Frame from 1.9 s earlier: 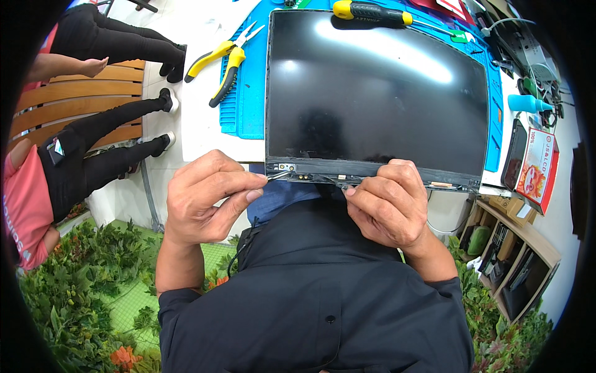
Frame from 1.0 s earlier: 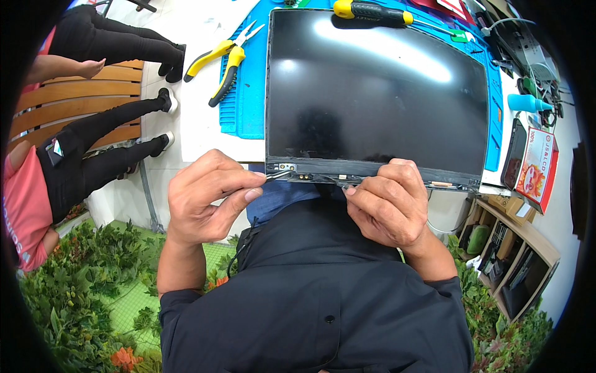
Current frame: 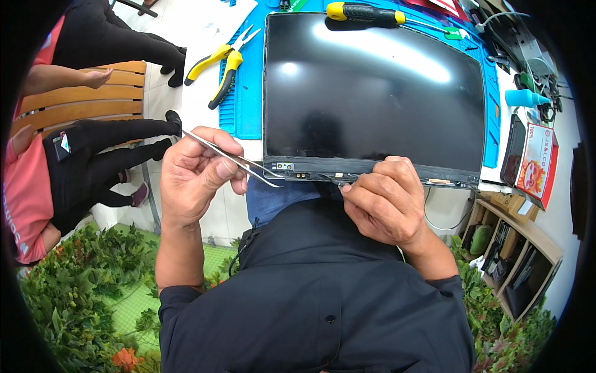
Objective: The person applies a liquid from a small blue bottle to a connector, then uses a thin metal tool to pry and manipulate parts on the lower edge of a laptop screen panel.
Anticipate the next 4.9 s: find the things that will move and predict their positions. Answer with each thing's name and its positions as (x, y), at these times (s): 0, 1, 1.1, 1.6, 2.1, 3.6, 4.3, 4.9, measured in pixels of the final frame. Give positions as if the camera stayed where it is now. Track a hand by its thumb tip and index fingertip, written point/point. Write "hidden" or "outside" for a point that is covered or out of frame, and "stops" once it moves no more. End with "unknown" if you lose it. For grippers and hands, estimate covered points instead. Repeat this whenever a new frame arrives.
curved metal tweezers: (233, 159) (263, 185) (263, 179) (253, 173) (249, 164) (241, 170) (251, 154) (252, 157)
left hand: (228, 160)/(234, 155) (254, 186)/(276, 181) (255, 185)/(276, 180) (254, 177)/(269, 182) (256, 174)/(265, 179) (256, 169)/(254, 163) (256, 162)/(258, 147) (264, 163)/(263, 150)

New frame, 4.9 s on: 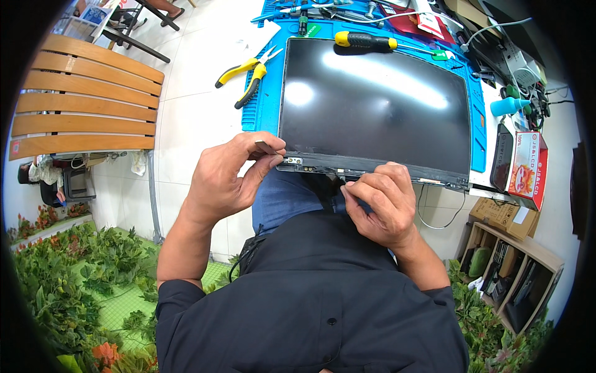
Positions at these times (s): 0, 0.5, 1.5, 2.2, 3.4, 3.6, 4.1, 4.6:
curved metal tweezers: (268, 149) (272, 149) (269, 157) (270, 155) (259, 152) (259, 157) stops
left hand: (278, 158)/(279, 143) (276, 157)/(279, 143) (282, 163)/(279, 149) (283, 162)/(280, 145) (273, 160)/(260, 142) (269, 164)/(267, 148) (269, 167)/(267, 154) (266, 166)/(261, 152)
right hand: (349, 188)/(353, 186) (350, 187)/(353, 184) (321, 179)/(316, 165) stops

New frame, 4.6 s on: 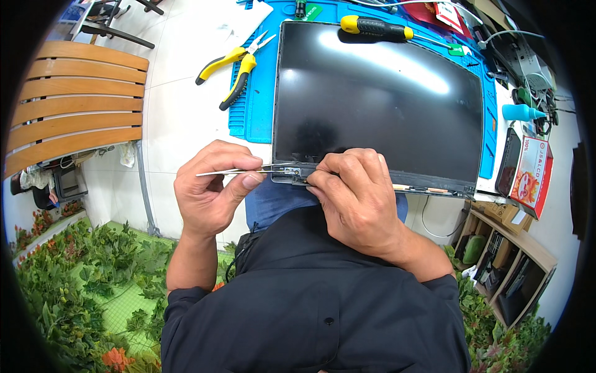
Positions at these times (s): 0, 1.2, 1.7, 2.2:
curved metal tweezers: (248, 171) (199, 191) (185, 172) (222, 110)
left hand: (260, 177)/(253, 161) (196, 186)/(200, 171) (185, 178)/(199, 153) (237, 121)/(242, 88)
right hand: (323, 188)/(318, 177) (330, 176)/(320, 171) (345, 175)/(326, 167) (348, 175)/(325, 166)

